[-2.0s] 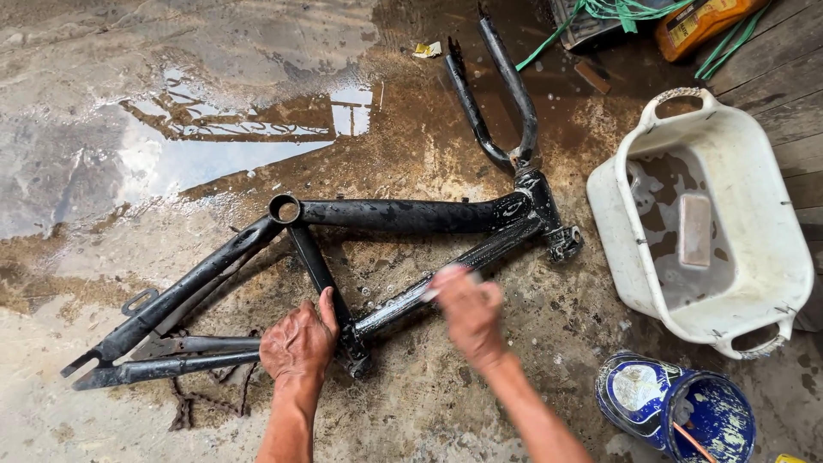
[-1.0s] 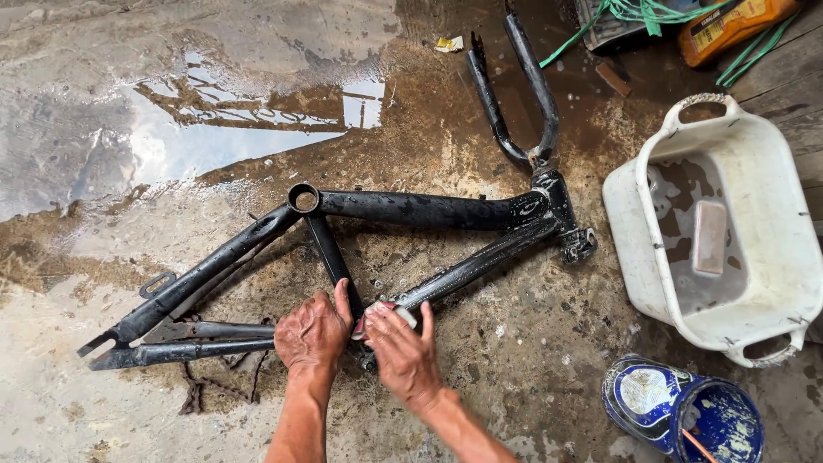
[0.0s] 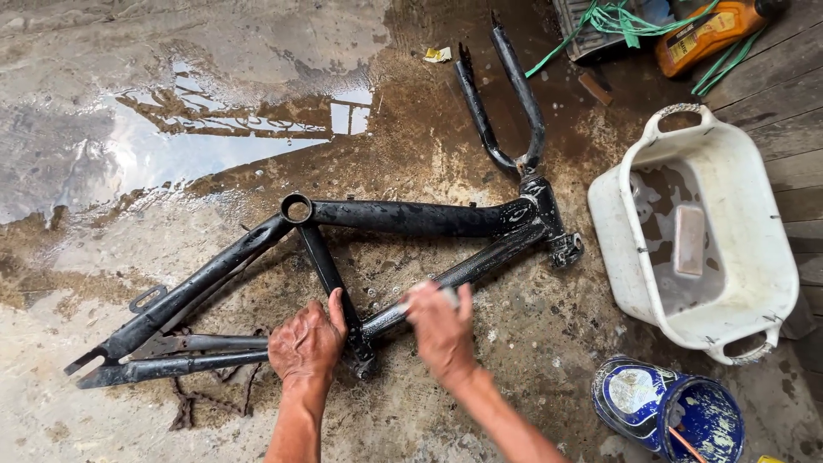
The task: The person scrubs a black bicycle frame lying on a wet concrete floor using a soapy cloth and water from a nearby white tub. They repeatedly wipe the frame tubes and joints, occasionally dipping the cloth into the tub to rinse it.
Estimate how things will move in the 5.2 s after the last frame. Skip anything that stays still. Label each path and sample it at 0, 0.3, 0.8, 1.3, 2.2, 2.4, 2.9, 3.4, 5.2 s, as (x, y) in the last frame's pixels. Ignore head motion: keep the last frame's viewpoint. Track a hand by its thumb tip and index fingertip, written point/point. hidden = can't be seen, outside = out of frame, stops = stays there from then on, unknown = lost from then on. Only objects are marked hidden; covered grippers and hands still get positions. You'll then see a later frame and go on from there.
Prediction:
red and white scrubbing cloth: (430, 296) (521, 238) (522, 239) (535, 233) (398, 311) (536, 237) (457, 283) (405, 320) (440, 288)
right hand: (424, 305)/(410, 306) (521, 242)/(504, 238) (523, 246)/(512, 243) (541, 240)/(525, 240) (396, 318)/(380, 326) (534, 240)/(519, 236) (471, 289)/(455, 277) (409, 330)/(401, 311) (444, 299)/(430, 287)

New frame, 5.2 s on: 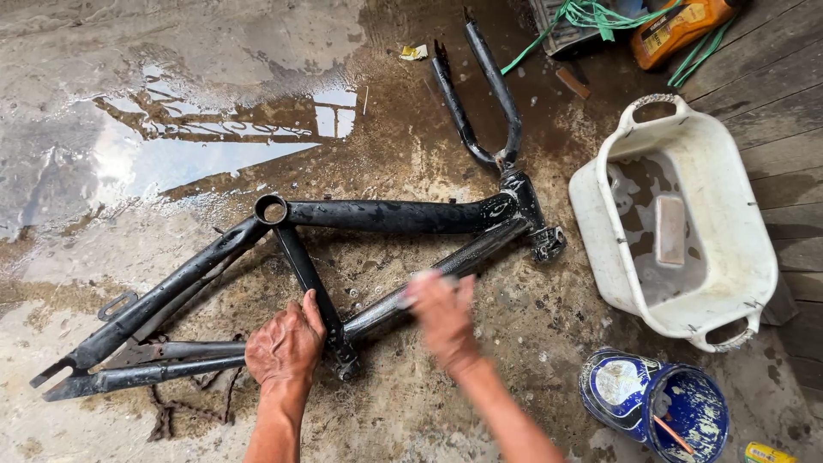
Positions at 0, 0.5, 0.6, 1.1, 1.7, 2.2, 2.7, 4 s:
red and white scrubbing cloth: (423, 286) (353, 326) (408, 290) (373, 316) (390, 298) (461, 259) (386, 306) (388, 211)
right hand: (427, 297)/(413, 285) (353, 340)/(343, 341) (398, 306)/(396, 312) (373, 325)/(361, 323) (384, 305)/(373, 312) (456, 272)/(447, 265) (387, 328)/(376, 311) (393, 222)/(382, 218)

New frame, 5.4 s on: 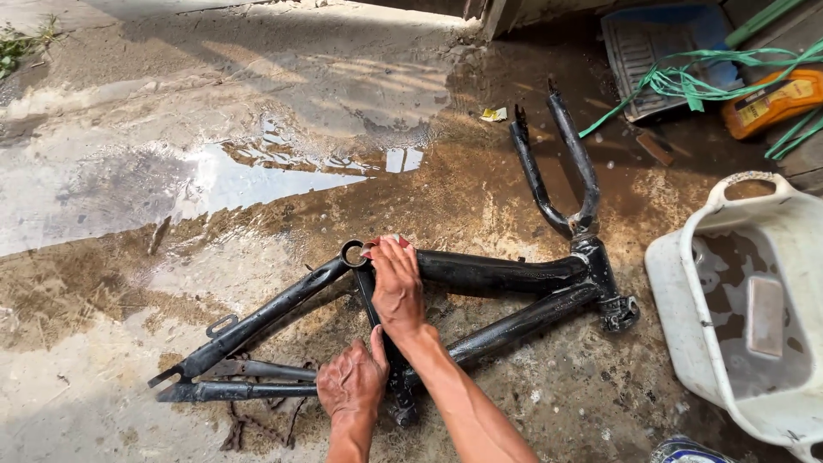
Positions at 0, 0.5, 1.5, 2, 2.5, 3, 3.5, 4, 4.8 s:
red and white scrubbing cloth: (386, 247) (479, 262) (406, 258) (471, 266) (474, 268) (396, 257) (498, 272) (524, 273) (422, 260)
left hand: (374, 334)/(364, 364) (377, 338)/(365, 366) (384, 322)/(364, 353) (370, 278)/(375, 295) (381, 291)/(365, 302) stops
right hand: (383, 260)/(374, 249) (483, 272)/(472, 260) (432, 279)/(398, 264) (487, 285)/(458, 268) (498, 275)/(464, 270) (415, 277)/(387, 266) (518, 284)/(484, 277) (554, 291)/(517, 288) (433, 281)/(408, 268)

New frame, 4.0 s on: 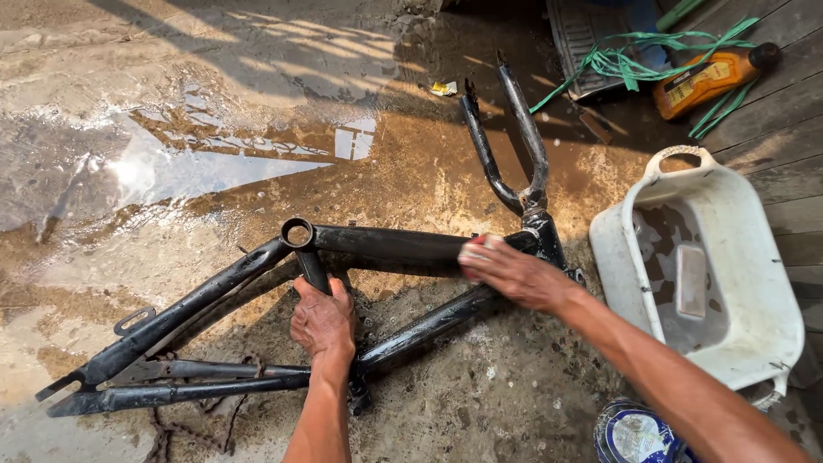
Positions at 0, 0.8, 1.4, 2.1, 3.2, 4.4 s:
red and white scrubbing cloth: (476, 253) (371, 243) (351, 236) (481, 244) (503, 237) (437, 229)
right hand: (504, 270)/(469, 269) (384, 264)/(356, 252) (374, 246)/(338, 240) (495, 255)/(488, 238) (494, 244)/(496, 241) (438, 233)/(433, 235)

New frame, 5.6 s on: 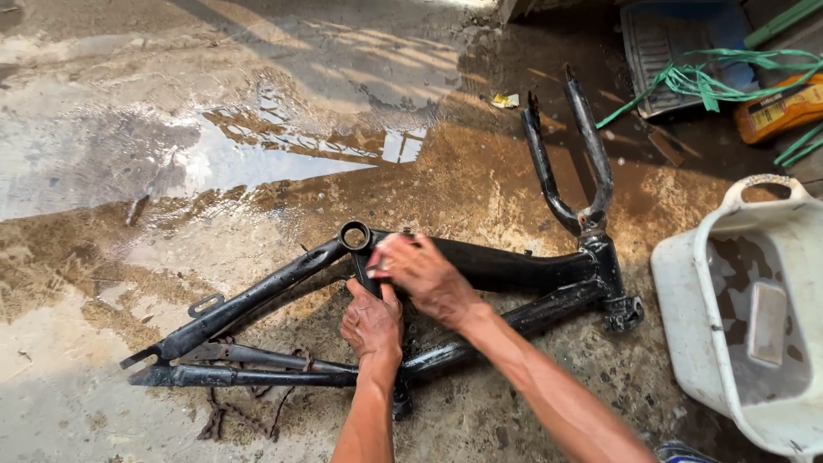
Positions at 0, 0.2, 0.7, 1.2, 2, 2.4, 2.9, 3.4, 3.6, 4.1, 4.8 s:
red and white scrubbing cloth: (388, 253) (407, 260) (426, 249) (576, 259) (513, 280) (492, 282) (395, 262) (457, 281) (384, 264) (533, 289) (533, 280)
left hand: (383, 284)/(364, 291) (381, 280)/(361, 288) (380, 283)/(361, 291) (377, 281)/(360, 294) (379, 283)/(365, 294) (392, 296)/(382, 291) (382, 282)/(360, 288) (381, 284)/(365, 294) (378, 283)/(360, 290) (378, 283)/(367, 298) (371, 284)/(357, 295)
right hand: (415, 268)/(385, 260) (429, 280)/(404, 266) (459, 266)/(424, 250) (584, 275)/(567, 249) (530, 298)/(511, 300) (516, 294)/(492, 296) (425, 271)/(396, 271) (480, 284)/(456, 288) (407, 273)/(385, 270) (565, 298)/(531, 297) (562, 288)/(527, 278)

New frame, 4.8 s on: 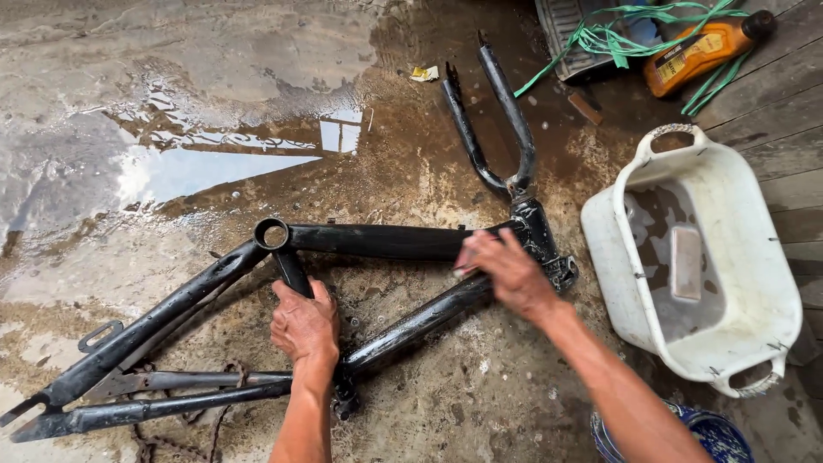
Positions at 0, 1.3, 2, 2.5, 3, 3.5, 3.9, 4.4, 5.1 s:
red and white scrubbing cloth: (472, 255) (485, 269) (494, 269) (516, 244) (530, 237) (531, 258) (529, 254) (514, 222) (539, 216)
left hand: (309, 282)/(296, 296) (304, 283)/(289, 300) (302, 284)/(285, 299) (296, 285)/(290, 307) (298, 290)/(278, 304) stops
right hand: (501, 259)/(466, 254) (504, 282)/(485, 271) (506, 277)/(484, 275) (527, 262)/(518, 243) (546, 270)/(536, 239) (550, 273)/(527, 247) (545, 262)/(523, 245) (540, 241)/(513, 219) (549, 227)/(539, 206)

